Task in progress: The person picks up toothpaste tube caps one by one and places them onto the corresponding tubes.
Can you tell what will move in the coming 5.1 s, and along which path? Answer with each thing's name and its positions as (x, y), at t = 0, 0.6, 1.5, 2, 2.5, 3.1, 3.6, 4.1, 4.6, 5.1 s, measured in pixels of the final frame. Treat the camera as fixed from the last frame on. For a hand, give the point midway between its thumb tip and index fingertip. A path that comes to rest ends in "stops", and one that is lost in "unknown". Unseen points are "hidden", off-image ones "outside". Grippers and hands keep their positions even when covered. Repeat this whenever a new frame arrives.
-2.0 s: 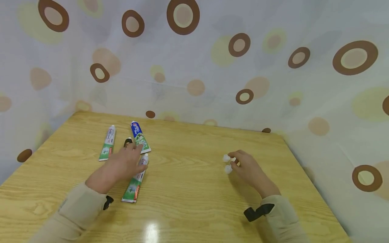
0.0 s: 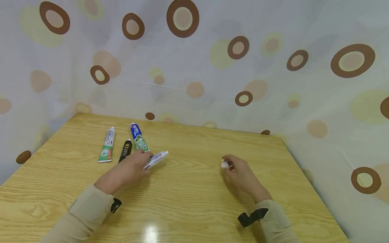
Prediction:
green and white toothpaste tube: (150, 163) (159, 154) (170, 150) (177, 150) (181, 148) (183, 151) stops
white toothpaste cap: (225, 165) (225, 161) (218, 158) (216, 155) (209, 150) (204, 152) stops
left hand: (159, 161) (170, 152) (178, 151) (182, 152) (184, 150) (185, 152) (187, 153) stops
right hand: (225, 161) (225, 159) (220, 157) (218, 153) (212, 149) stops

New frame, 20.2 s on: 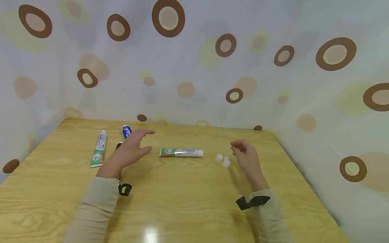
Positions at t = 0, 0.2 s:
left hand: (161, 138) (152, 135)

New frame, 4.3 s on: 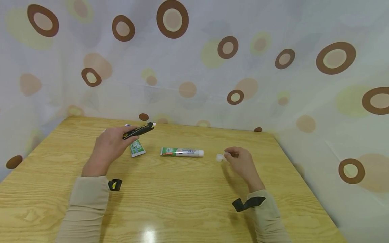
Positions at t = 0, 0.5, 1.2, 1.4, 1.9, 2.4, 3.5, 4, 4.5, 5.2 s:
black toothpaste tube: (134, 133) (142, 133) (150, 136) (152, 136) (156, 139) (159, 140) (172, 149) (173, 151) (174, 151) (176, 152)
white toothpaste cap: (226, 155) (221, 150) (216, 149) (215, 150) (211, 150) (209, 149) (199, 150) (198, 151) (199, 151) (201, 153)
left hand: (145, 133) (151, 134) (158, 137) (160, 138) (163, 141) (165, 142) (177, 150) (178, 151) stops
right hand: (228, 151) (222, 146) (218, 145) (218, 145) (215, 146) (211, 148) (203, 148) (202, 149) (203, 149) (205, 148)

